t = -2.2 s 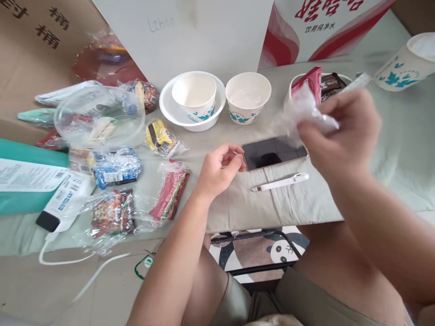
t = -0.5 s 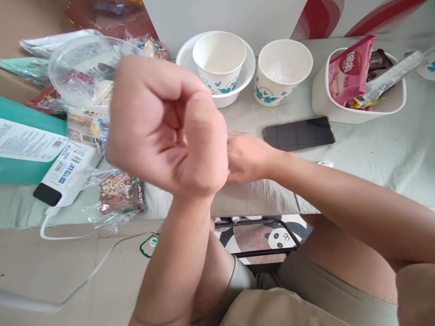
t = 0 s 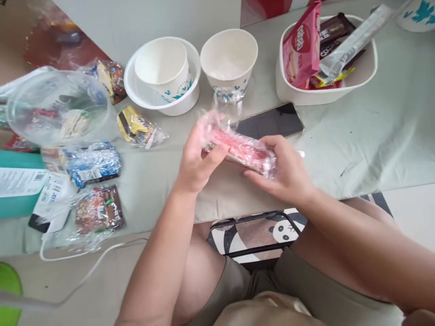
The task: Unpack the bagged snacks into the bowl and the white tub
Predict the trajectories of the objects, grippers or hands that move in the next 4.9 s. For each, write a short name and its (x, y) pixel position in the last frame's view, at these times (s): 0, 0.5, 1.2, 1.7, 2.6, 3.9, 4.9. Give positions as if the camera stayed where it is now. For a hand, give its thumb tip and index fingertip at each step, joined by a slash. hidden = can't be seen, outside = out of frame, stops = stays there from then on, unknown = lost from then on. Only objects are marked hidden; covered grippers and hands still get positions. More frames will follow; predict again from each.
red and green snack bar bundle: (239, 150) (233, 159) (218, 163) (220, 164) (213, 159) (228, 166) (222, 154)
clear plastic wrap sheet: (235, 145) (236, 164) (218, 164) (220, 164) (213, 159) (228, 166) (222, 150)
black smartphone: (272, 123) (272, 123) (254, 131) (256, 132) (270, 132) stops
white utility knife: (301, 154) (301, 154) (301, 154) (301, 154) (301, 154) (254, 153) (249, 148)
right hand: (244, 175)/(255, 147) (253, 173)/(253, 170) (257, 149)/(246, 116) (246, 149)/(236, 117) (262, 164)/(252, 155) (241, 164)/(236, 166) (241, 160)/(243, 163)

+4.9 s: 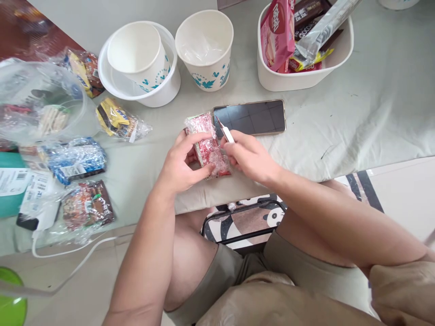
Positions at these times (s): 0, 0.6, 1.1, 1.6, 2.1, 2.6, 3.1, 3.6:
red and green snack bar bundle: (207, 145) (203, 139) (183, 131) (164, 128) (197, 134) (186, 133) (230, 137) (229, 136)
clear plastic wrap sheet: (206, 140) (203, 135) (181, 129) (163, 126) (197, 134) (192, 159) (223, 135) (217, 148)
white utility knife: (228, 135) (229, 159) (224, 170) (230, 157) (227, 154) (224, 150) stops
left hand: (212, 166)/(212, 139) (211, 162)/(210, 148) (202, 149)/(183, 137) (147, 127)/(139, 129) (196, 139)/(155, 103) (170, 130)/(150, 112) (214, 142)/(202, 137) (214, 153)/(198, 166)
right hand: (222, 148)/(225, 151) (214, 142)/(222, 169) (208, 160)/(223, 181) (230, 161)/(237, 162) (224, 161)/(220, 165) (229, 184)/(230, 190) (214, 152)/(223, 144) (220, 138)/(228, 140)

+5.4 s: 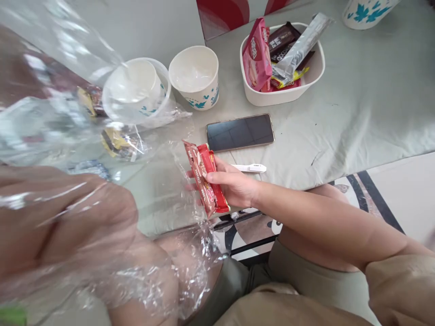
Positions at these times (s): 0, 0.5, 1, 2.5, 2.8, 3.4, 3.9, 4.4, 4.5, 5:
red and green snack bar bundle: (207, 179) (227, 157) outside (277, 48) stops
clear plastic wrap sheet: (129, 195) (127, 169) (149, 155) (141, 161) (148, 188) (220, 171) (197, 146) (218, 135) (208, 135) (210, 134)
right hand: (204, 179)/(198, 163) (217, 167)/(216, 146) (318, 30)/outside (237, 124)/(239, 122) (208, 154)/(212, 141) (252, 111)/(263, 119) (238, 136)/(251, 106) (263, 112)/(278, 100) (260, 112)/(274, 103) (259, 111)/(276, 105)

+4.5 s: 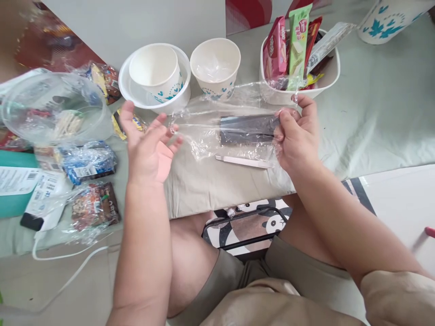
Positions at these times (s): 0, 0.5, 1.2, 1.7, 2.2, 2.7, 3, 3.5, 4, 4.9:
clear plastic wrap sheet: (224, 125) (224, 125) (216, 131) (202, 133) (228, 167) (215, 181) (231, 142) (223, 155) (228, 151) (229, 155)
left hand: (181, 131)/(143, 100) (152, 122)/(141, 112) (170, 132)/(163, 119) (151, 115)/(127, 118) (217, 150)/(199, 148) (180, 111)/(177, 114) (190, 111)/(214, 132) (227, 156)/(226, 141) (223, 151)/(218, 144) (218, 147)/(209, 124)
right hand: (277, 108)/(291, 101) (277, 107)/(293, 103) (269, 130)/(270, 112) (274, 128)/(291, 134) (263, 144)/(257, 128) (236, 170)/(232, 171) (245, 144)/(252, 142) (239, 147)/(234, 134) (244, 145)/(249, 133) (249, 136)/(262, 104)

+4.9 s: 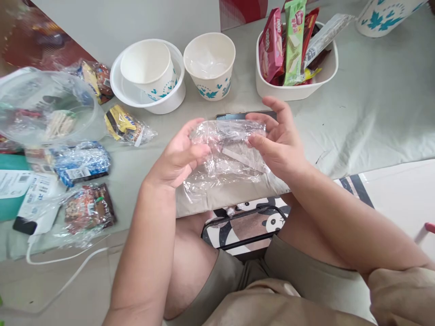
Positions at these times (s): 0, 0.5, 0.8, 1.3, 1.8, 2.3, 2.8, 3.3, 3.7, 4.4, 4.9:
clear plastic wrap sheet: (224, 154) (225, 139) (225, 133) (233, 138) (229, 148) (234, 140) (225, 147) (238, 135) (235, 149) hidden hidden
left hand: (212, 146)/(204, 123) (203, 133)/(190, 127) (208, 133)/(203, 127) (220, 149)/(217, 144) (230, 161)/(228, 158) (225, 149)/(211, 118) (206, 121)/(195, 129) (241, 151)/(237, 136) (229, 148)/(226, 139) (184, 138)/(184, 140) (186, 137)/(184, 141)
right hand: (244, 135)/(258, 101) (256, 122)/(261, 107) (248, 132)/(255, 133) (258, 124)/(268, 116) (247, 141)/(239, 136) (243, 144)/(240, 145) (240, 142)/(244, 144) (242, 145)/(242, 143) (239, 153)/(241, 135) (194, 74)/(216, 73) (198, 77)/(209, 71)

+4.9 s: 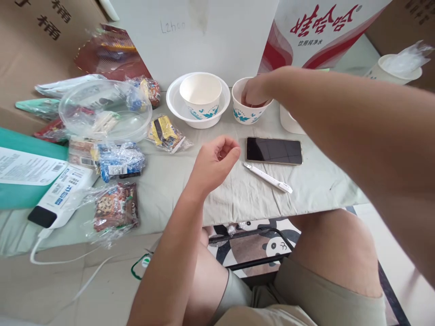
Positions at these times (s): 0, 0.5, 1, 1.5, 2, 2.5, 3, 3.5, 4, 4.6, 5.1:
white utility knife: (268, 177) (268, 177) (268, 177) (268, 177) (268, 177) (268, 177) (271, 170) (267, 163) (262, 168) (259, 177) (288, 181)
wrapped yellow snack bundle: (166, 135) (165, 131) (218, 162) (257, 157) (263, 159) (243, 150) (224, 142) (249, 150) (239, 137) (213, 137) (258, 154)
left hand: (243, 151)/(239, 153) (92, 138)/(117, 159) (126, 128)/(130, 146) (260, 152)/(244, 135) (270, 157)/(255, 143) unknown
right hand: (234, 103)/(245, 100) (170, 156)/(157, 131) (221, 164)/(213, 158) (289, 158)/(256, 161) (284, 172)/(280, 174) (279, 166)/(285, 169) (273, 176)/(277, 181) (267, 166)/(267, 177) (259, 175)/(264, 187) (265, 179)/(266, 182) (273, 174)/(271, 176)

